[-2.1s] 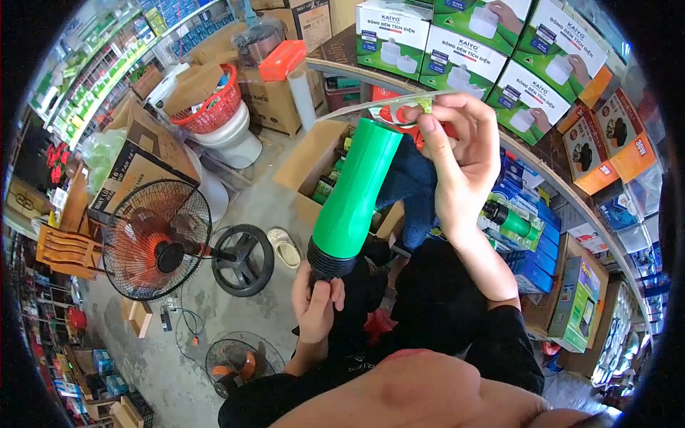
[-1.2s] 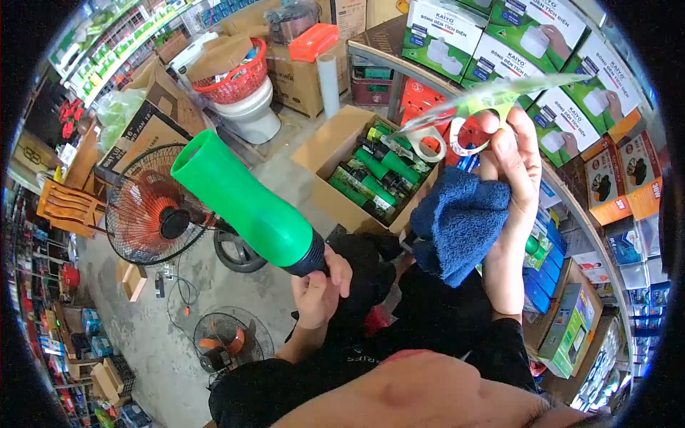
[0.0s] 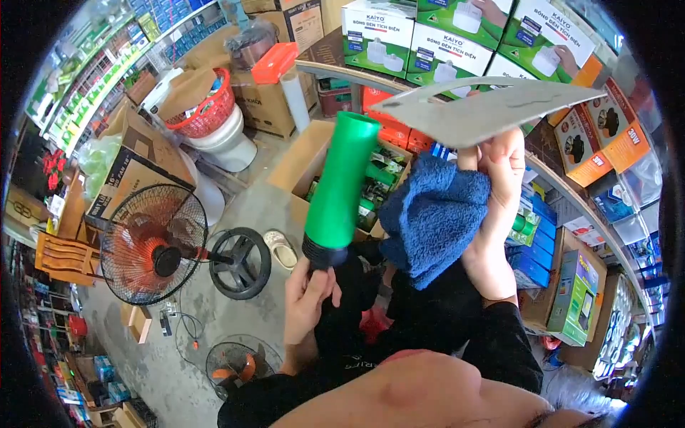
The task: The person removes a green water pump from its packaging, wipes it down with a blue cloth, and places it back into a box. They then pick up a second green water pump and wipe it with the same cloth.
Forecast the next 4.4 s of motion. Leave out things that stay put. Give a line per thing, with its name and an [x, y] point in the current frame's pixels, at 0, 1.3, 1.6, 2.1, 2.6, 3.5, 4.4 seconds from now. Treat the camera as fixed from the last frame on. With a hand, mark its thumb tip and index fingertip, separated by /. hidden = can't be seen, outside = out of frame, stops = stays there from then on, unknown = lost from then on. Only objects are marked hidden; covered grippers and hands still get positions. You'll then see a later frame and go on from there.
green spray nozzle with black tip: [338, 193] [345, 197] [345, 201] [341, 208] [304, 209] [306, 196] [336, 200]
green printed packaging card: [487, 109] [334, 119] [327, 122] [319, 133] [253, 150] [268, 142] [303, 155]
blue cloth: [433, 217] [401, 211] [402, 223] [402, 242] [396, 228] [401, 227] [394, 232]
left hand: [322, 273]/[331, 255] [327, 271]/[327, 248] [328, 272]/[325, 245] [324, 276]/[319, 246] [313, 279]/[317, 251] [308, 273]/[312, 246] [323, 273]/[328, 257]
right hand: [485, 140]/[497, 162] [396, 126]/[369, 116] [400, 131]/[359, 119] [411, 131]/[354, 133] [430, 108]/[354, 118] [437, 100]/[361, 105] [360, 180]/[345, 149]

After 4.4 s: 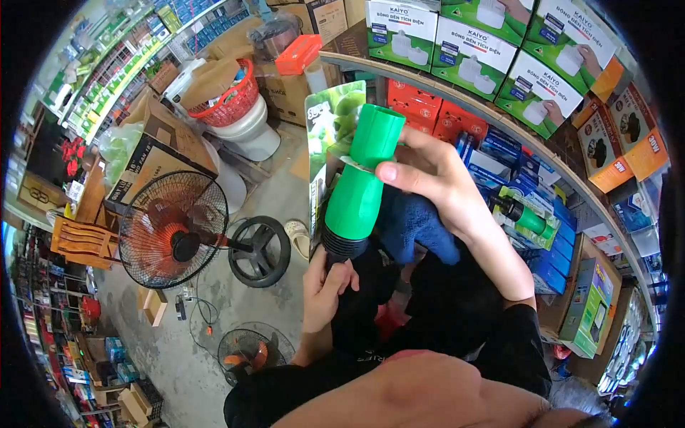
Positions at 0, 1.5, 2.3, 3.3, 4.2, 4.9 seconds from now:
green spray nozzle with black tip: [359, 190] [420, 180] [411, 177] [366, 188] [459, 212] [512, 263]
green printed packaging card: [326, 144] [398, 159] [391, 157] [347, 166] [464, 181] [518, 245]
blue cloth: [415, 225] [409, 237] [399, 231] [386, 229] [488, 249] [515, 307]
left hand: [342, 264]/[347, 248] [362, 264]/[350, 239] [351, 267]/[338, 245] [335, 257]/[310, 236] [394, 223]/[376, 186] [479, 246]/[483, 236]
right hand: [383, 170]/[369, 139] [437, 128]/[432, 120] [440, 128]/[427, 119] [425, 132]/[379, 121] [508, 205]/[501, 210] [543, 272]/[529, 283]

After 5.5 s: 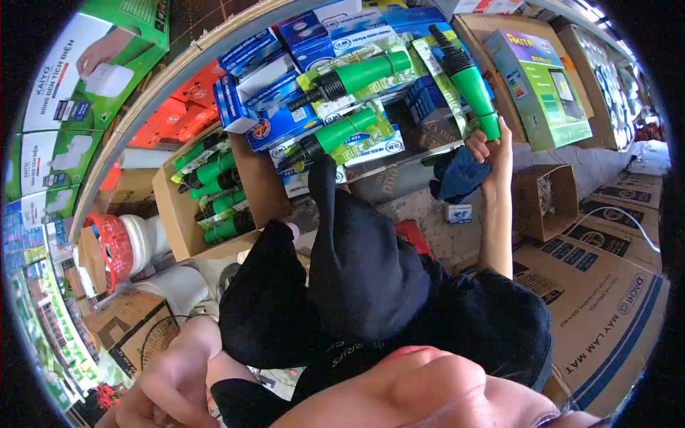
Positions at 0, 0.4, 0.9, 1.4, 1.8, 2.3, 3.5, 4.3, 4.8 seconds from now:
green spray nozzle with black tip: [468, 86] [469, 83] [468, 81] [468, 77] [474, 71] stops
green printed packaging card: [441, 86] [447, 85] [446, 85] [449, 82] [457, 80] [453, 80] [465, 92] stops
blue cloth: [457, 174] [455, 163] [453, 163] [454, 161] [464, 152] [475, 161] [313, 194] [213, 218] [264, 148]
green spray nozzle on card: [228, 227] [228, 227] [228, 227] [228, 227] [228, 227] [228, 227] [228, 227] [230, 226] [212, 217]
right hand: [503, 118]/[485, 128] [498, 110]/[482, 121] [496, 109]/[481, 118] [495, 105]/[474, 113] [503, 103]/[477, 98] [509, 100]/[485, 92] [279, 159]/[282, 164] [180, 198]/[186, 200] [247, 72]/[244, 92]

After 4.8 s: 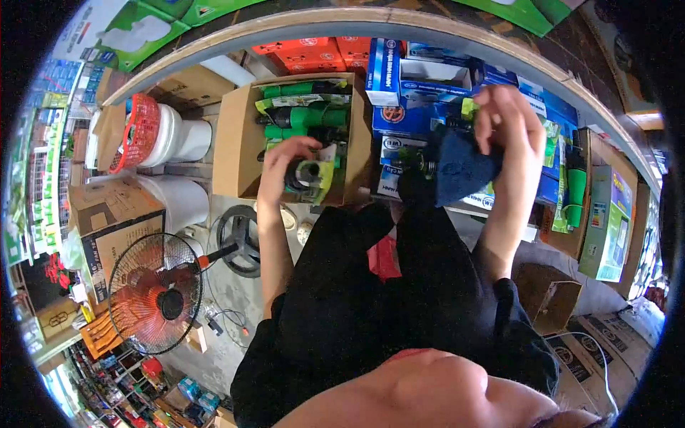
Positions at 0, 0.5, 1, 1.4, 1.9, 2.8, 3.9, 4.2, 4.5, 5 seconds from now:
blue cloth: [460, 166] [464, 156] [481, 170] [502, 212] [566, 219] [526, 200] [452, 216] [458, 216] [467, 215] [353, 217]
green spray nozzle on card: [308, 174] [321, 146] [321, 159] [323, 160] [322, 158] [326, 161] [429, 158] stops
green spray nozzle on card: [426, 166] [436, 163] [441, 173] [489, 166] [597, 166] [563, 159] stops
green spray nozzle on card: [546, 139] [546, 139] [546, 139] [546, 139] [546, 139] [534, 131] [528, 117] stops
green spray nozzle on card: [294, 133] [294, 133] [294, 133] [294, 133] [294, 133] [294, 133] [294, 133] [294, 133] [294, 133] [295, 159]
left hand: [296, 146]/[313, 142] [280, 115]/[305, 104] [289, 130]/[312, 119] [292, 132]/[314, 121] [293, 134]/[315, 124] [300, 135]/[320, 124] [391, 155]/[405, 179] [363, 147]/[372, 165] [265, 156]/[272, 155] [316, 157]/[295, 154]
right hand: [501, 92]/[475, 100] [446, 179]/[443, 147] [456, 194]/[455, 157] [493, 194]/[512, 154] [588, 179]/[594, 182] [528, 164]/[529, 124] [453, 185]/[462, 168] [450, 187]/[454, 180] [464, 185]/[464, 181] [344, 195]/[337, 189]

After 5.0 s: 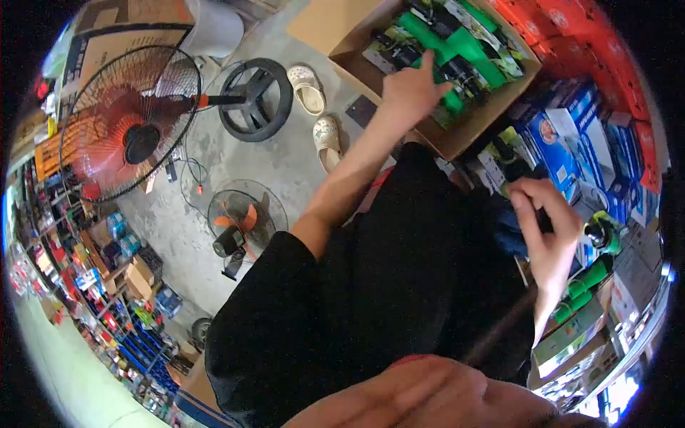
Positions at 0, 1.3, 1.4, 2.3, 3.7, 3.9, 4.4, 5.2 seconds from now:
blue cloth: [514, 227] [521, 165] [499, 138] [461, 132] [483, 140] [483, 131] [461, 107] [461, 107]
green spray nozzle on card: [425, 71] [452, 95] [455, 100] hidden [430, 122] [432, 130] [435, 144] [447, 136]
left hand: [450, 90]/[424, 64] [458, 123]/[469, 97] [462, 129]/[476, 96] [465, 150]/[456, 119] [382, 139]/[437, 118] [389, 142]/[440, 119] [407, 151]/[425, 124] [417, 131]/[430, 109]
right hand: [520, 196]/[521, 186] [560, 151]/[574, 124] [540, 128]/[548, 99] [457, 134]/[469, 112] [486, 136]/[502, 127] [481, 115]/[500, 105] [446, 161]/[447, 122] [455, 156]/[460, 121]

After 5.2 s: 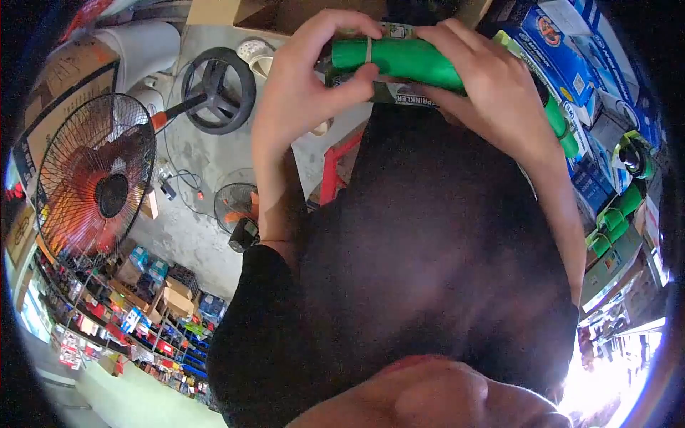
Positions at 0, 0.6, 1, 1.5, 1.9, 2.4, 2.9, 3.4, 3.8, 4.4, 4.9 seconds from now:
green spray nozzle on card: [412, 61] [431, 47] [416, 54] [405, 62] [398, 77] [426, 80] [428, 63] [407, 80] [363, 70] [353, 72] [336, 56]
left hand: [367, 67]/[373, 32] [407, 15]/outside outside [364, 28]/[361, 13] [336, 56]/[335, 38] [352, 103]/[344, 47] [406, 97]/[408, 41] [396, 109]/[389, 45] [318, 98]/[317, 49] [277, 103]/[299, 46] [263, 99]/[275, 42]
right hand: [435, 84]/[424, 34] [437, 75]/[446, 23] [426, 80]/[431, 25] [436, 80]/[413, 28] [433, 88]/[403, 39] [455, 101]/[435, 43] [456, 84]/[443, 28] [452, 88]/[412, 38] [447, 92]/[415, 19] [451, 104]/[463, 28] [475, 82]/[502, 9]

